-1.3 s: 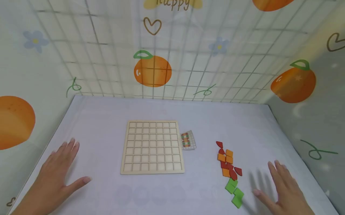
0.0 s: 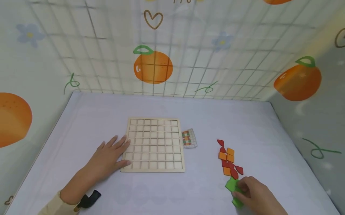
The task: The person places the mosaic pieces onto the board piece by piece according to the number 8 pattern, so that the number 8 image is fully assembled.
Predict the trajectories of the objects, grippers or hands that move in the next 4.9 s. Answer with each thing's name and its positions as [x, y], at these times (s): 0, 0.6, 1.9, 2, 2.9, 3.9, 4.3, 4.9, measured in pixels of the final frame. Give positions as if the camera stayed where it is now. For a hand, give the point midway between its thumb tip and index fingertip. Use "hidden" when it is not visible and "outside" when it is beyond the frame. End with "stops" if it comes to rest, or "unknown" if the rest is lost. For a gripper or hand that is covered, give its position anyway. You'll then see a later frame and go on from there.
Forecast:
orange square tile: [227, 171] [227, 171] [227, 171] [227, 171] [227, 171] [208, 158] [158, 120] [153, 122]
red quarter-circle tile: [239, 170] [239, 170] [235, 170] [235, 170] [233, 175] [238, 171] stops
right hand: [242, 188] [239, 181] [241, 172] [241, 172] [237, 176] [217, 157] [170, 123] [164, 121]

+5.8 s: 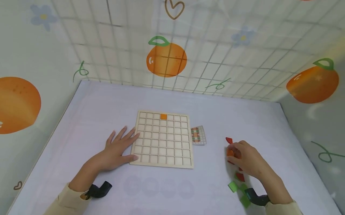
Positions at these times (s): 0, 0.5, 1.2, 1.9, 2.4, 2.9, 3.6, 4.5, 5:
red quarter-circle tile: hidden hidden [241, 170] [238, 162] [208, 140] [171, 116] stops
right hand: [235, 151] [239, 158] [244, 170] [240, 164] [217, 141] [181, 118] stops

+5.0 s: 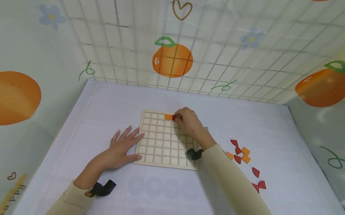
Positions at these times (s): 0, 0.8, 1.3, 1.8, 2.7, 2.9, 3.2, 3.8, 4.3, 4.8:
green square tile: hidden [246, 183] [246, 183] [246, 183] [246, 183] [245, 182] [244, 180] [194, 133] [173, 123] [175, 124]
red quarter-circle tile: [237, 159] [237, 159] [237, 159] [237, 163] [234, 167] stops
right hand: [185, 117] [236, 137] [243, 159] [236, 160] [254, 184] [254, 183] [250, 181] [208, 133] [185, 121] [188, 122]

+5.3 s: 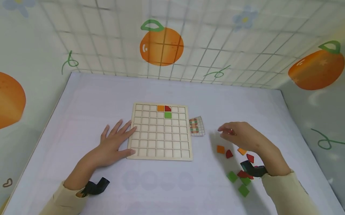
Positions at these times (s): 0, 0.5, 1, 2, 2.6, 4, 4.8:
red quarter-circle tile: [229, 154] [228, 153] [186, 126] [167, 123] stops
right hand: [227, 134] [235, 155] [197, 129] [180, 123] [181, 122] [182, 127] [183, 126]

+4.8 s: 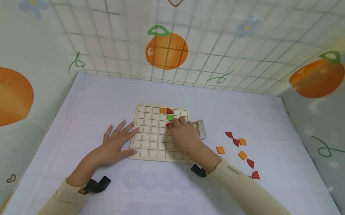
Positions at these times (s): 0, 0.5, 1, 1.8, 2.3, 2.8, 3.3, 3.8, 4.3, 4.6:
orange square tile: [220, 150] [220, 150] [220, 150] [220, 150] [220, 150] [220, 150] [220, 150] [220, 149] [184, 131] [164, 121]
green square tile: hidden hidden hidden hidden [234, 180] [233, 178] [227, 167] [224, 164] stops
right hand: [185, 128] [179, 124] [180, 124] [192, 125] [237, 148] [240, 179] [234, 164] [230, 150] [198, 131] [177, 121]

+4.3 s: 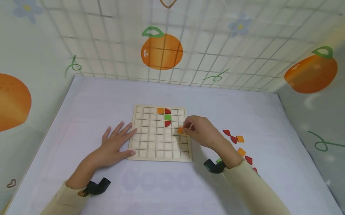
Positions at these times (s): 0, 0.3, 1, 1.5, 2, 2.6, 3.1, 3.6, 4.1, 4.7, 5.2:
orange square tile: [181, 130] [161, 121] stops
red quarter-circle tile: [227, 132] [227, 132] [227, 132] [226, 132] [225, 131] [218, 131] [172, 107] [153, 108] [153, 111] stops
right hand: [194, 130] [174, 120] [172, 121] [205, 126] [232, 132] [225, 129] [182, 104] [165, 106] [166, 109] [228, 126] [241, 139]

